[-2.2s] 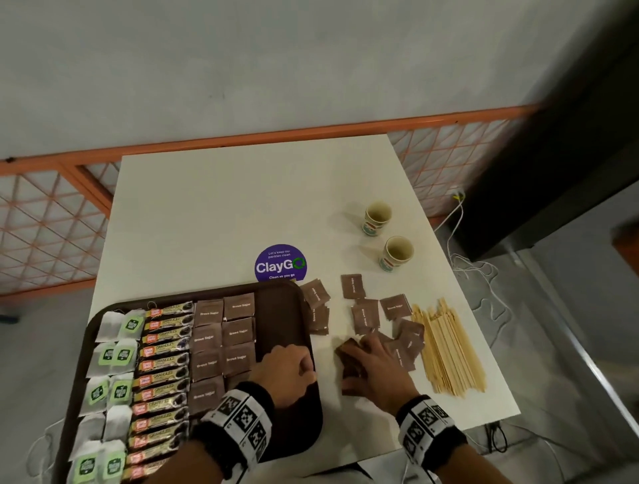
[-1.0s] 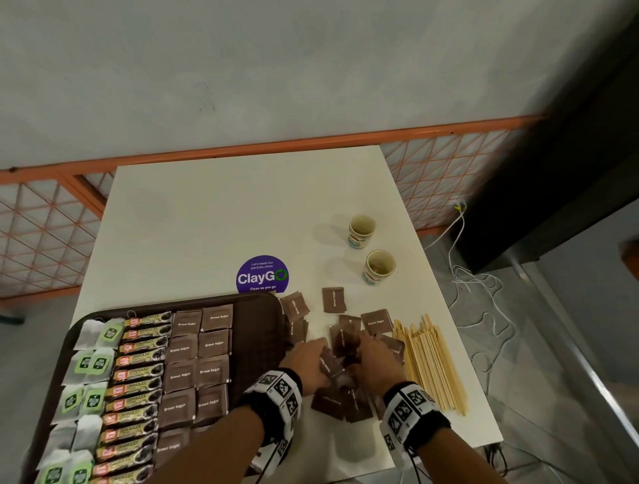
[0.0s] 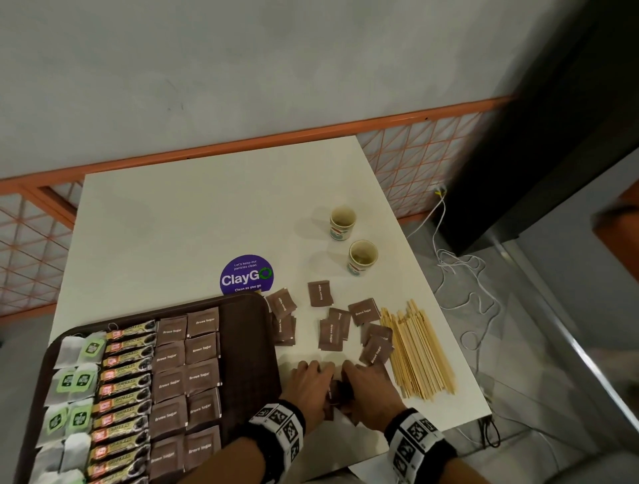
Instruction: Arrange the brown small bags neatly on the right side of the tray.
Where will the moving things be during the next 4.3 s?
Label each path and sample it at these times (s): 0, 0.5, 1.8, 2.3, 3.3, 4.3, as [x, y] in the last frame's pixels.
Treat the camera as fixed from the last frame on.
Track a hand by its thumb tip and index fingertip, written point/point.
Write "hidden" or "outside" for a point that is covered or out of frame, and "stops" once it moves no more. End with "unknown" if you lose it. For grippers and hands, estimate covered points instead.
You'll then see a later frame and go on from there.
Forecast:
bunch of brown sugar packets: [340, 393] [317, 359] [87, 453] outside outside outside
left hand: [322, 401]/[328, 371] [322, 368]/[314, 343] [89, 421]/[105, 416] [94, 454]/[88, 453] [82, 455]/[95, 456] outside
right hand: [338, 396]/[344, 379] [355, 404]/[366, 377] [104, 420]/[108, 420] [92, 473]/[99, 476] [208, 401]/[218, 403] outside

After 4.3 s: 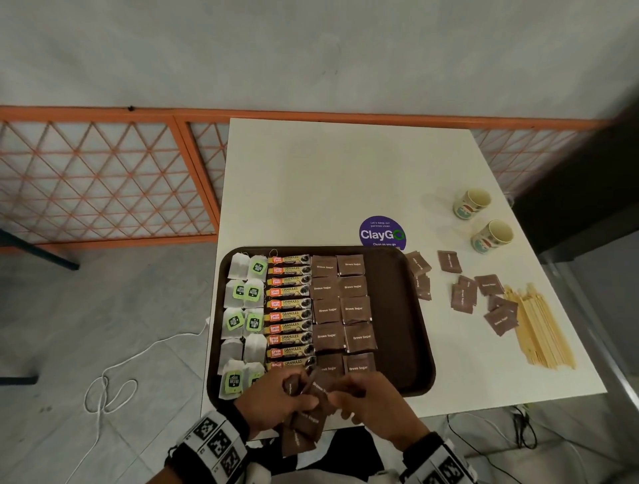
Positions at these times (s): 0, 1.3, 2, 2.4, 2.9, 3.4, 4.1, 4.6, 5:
bunch of brown sugar packets: [304, 419] [293, 379] [282, 357] [289, 415] [242, 373] [269, 315] [305, 313] [296, 310] [294, 292]
left hand: [317, 403]/[314, 395] [294, 353]/[303, 346] [285, 337]/[298, 332] [305, 394]/[316, 397] [241, 345]/[255, 341] [257, 290]/[270, 282] [310, 287]/[319, 301] [288, 302]/[296, 306] [286, 286]/[296, 291]
right hand: [331, 395]/[332, 398] [372, 369]/[377, 378] [338, 369]/[342, 374] [325, 405]/[326, 404] [333, 261]/[339, 265] [284, 303]/[293, 318] [332, 306]/[330, 321] [362, 259]/[371, 265] [364, 259]/[366, 269]

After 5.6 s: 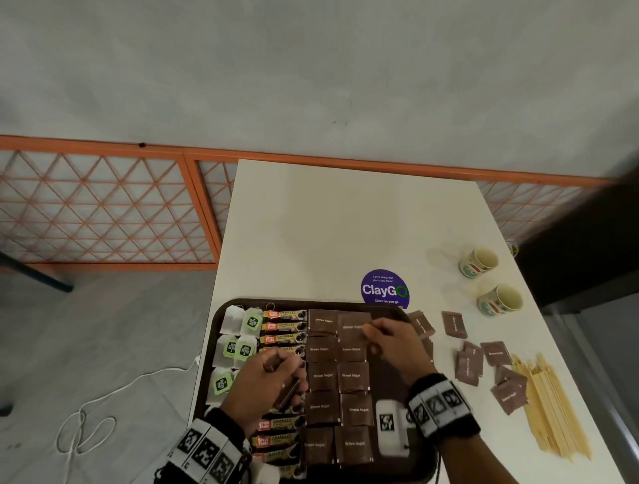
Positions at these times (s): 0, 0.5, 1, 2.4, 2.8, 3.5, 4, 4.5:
bunch of brown sugar packets: [288, 384] [270, 373] [266, 359] [282, 403] [312, 412] hidden hidden hidden
left hand: [299, 358]/[300, 368] [265, 351]/[289, 342] [260, 339]/[283, 325] [287, 410]/[286, 408] [309, 428]/[303, 418] [290, 396]/[286, 402] [433, 336]/[429, 327] [399, 337]/[403, 333]
right hand: [364, 328]/[360, 333] [350, 317]/[359, 328] [322, 369]/[324, 388] [290, 397]/[288, 386] [320, 417]/[320, 417] [383, 355]/[391, 362] [456, 364]/[462, 344] [421, 362]/[412, 315]

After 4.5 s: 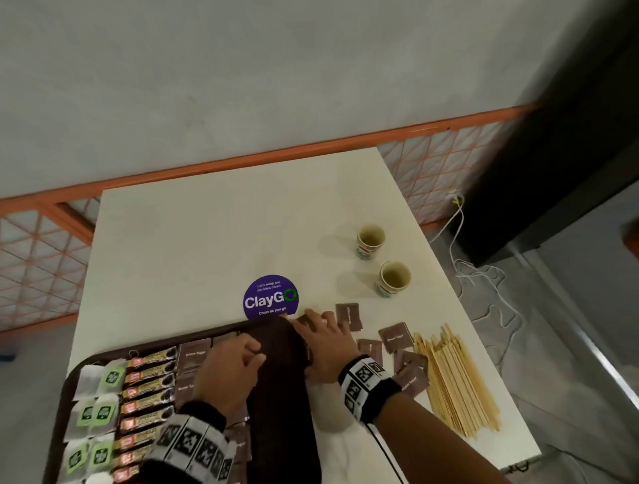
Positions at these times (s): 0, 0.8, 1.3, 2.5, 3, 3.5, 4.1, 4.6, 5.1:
bunch of brown sugar packets: [306, 334] [333, 374] [343, 381] [271, 424] [151, 454] outside outside outside outside
brown sugar packet: [348, 316] [343, 317] [361, 340] hidden hidden hidden hidden hidden hidden
left hand: [262, 358]/[261, 353] [309, 367]/[326, 344] [331, 374]/[339, 351] [261, 414]/[283, 395] [144, 443]/[164, 430] outside outside/[100, 483] outside outside
right hand: [307, 371]/[295, 321] [340, 317]/[347, 299] [364, 354]/[363, 335] [271, 437]/[282, 401] [173, 421]/[174, 431] outside [194, 420]/[199, 421] outside outside

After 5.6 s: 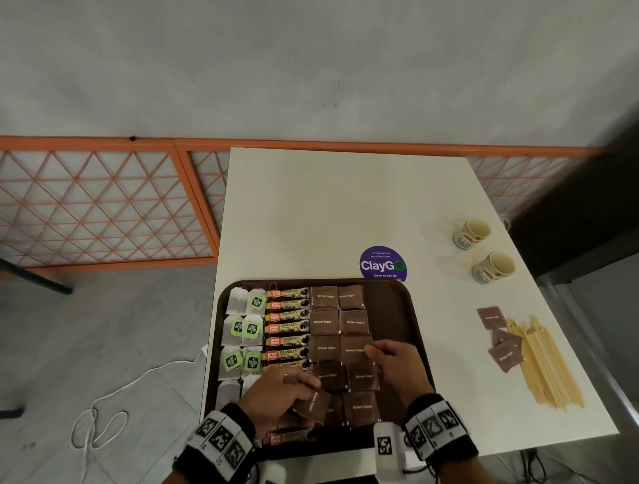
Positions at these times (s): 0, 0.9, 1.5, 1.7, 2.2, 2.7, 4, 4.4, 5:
bunch of brown sugar packets: [310, 403] [302, 402] [275, 399] [288, 389] [309, 427] [290, 402] [320, 417] [271, 404] [329, 410]
left hand: [309, 394]/[318, 389] [311, 401]/[311, 404] [277, 399]/[294, 376] [298, 389]/[305, 364] [330, 412]/[333, 414] [282, 412]/[306, 385] [327, 400]/[321, 407] [274, 396]/[285, 381] [328, 387]/[334, 385]
right hand: [367, 347]/[364, 350] [319, 399]/[316, 408] [335, 372]/[350, 385] [313, 380]/[319, 385] [343, 398]/[340, 403] [368, 372]/[377, 378] [340, 396]/[338, 403] [341, 412]/[345, 415] [337, 392]/[340, 400]

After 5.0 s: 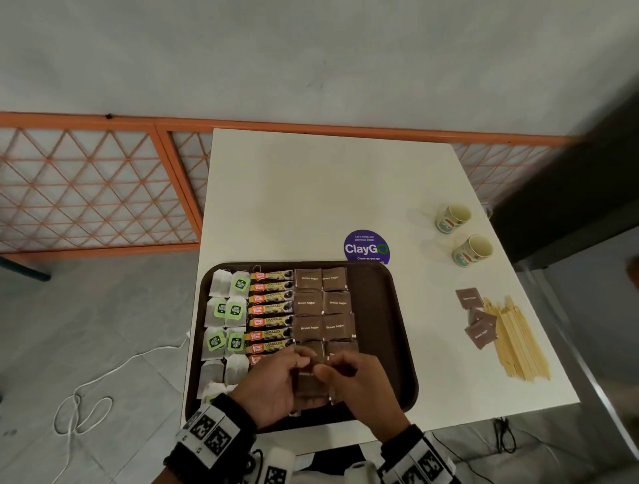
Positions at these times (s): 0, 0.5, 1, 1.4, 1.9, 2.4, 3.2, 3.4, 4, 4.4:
bunch of brown sugar packets: [310, 384] [343, 398] hidden hidden hidden hidden hidden hidden hidden hidden
bunch of brown sugar packets: [481, 328] [481, 328] [481, 328] [481, 328] [477, 319] [451, 344] [452, 301] [422, 296] [321, 333] [294, 331]
left hand: [310, 363]/[316, 361] [344, 400]/[336, 395] [320, 386]/[306, 404] [359, 359]/[346, 373] [473, 302]/[461, 304] [476, 303]/[464, 282] [455, 289]/[449, 289] [422, 285]/[420, 284] [316, 322]/[317, 323] [297, 326]/[289, 317]
right hand: [319, 368]/[321, 375] [342, 388]/[344, 389] [351, 382]/[359, 384] [441, 350]/[445, 356] [466, 332]/[467, 313] [448, 348]/[452, 330] [461, 297]/[457, 298] [449, 273]/[433, 286] [346, 328]/[340, 330] [314, 325]/[311, 329]

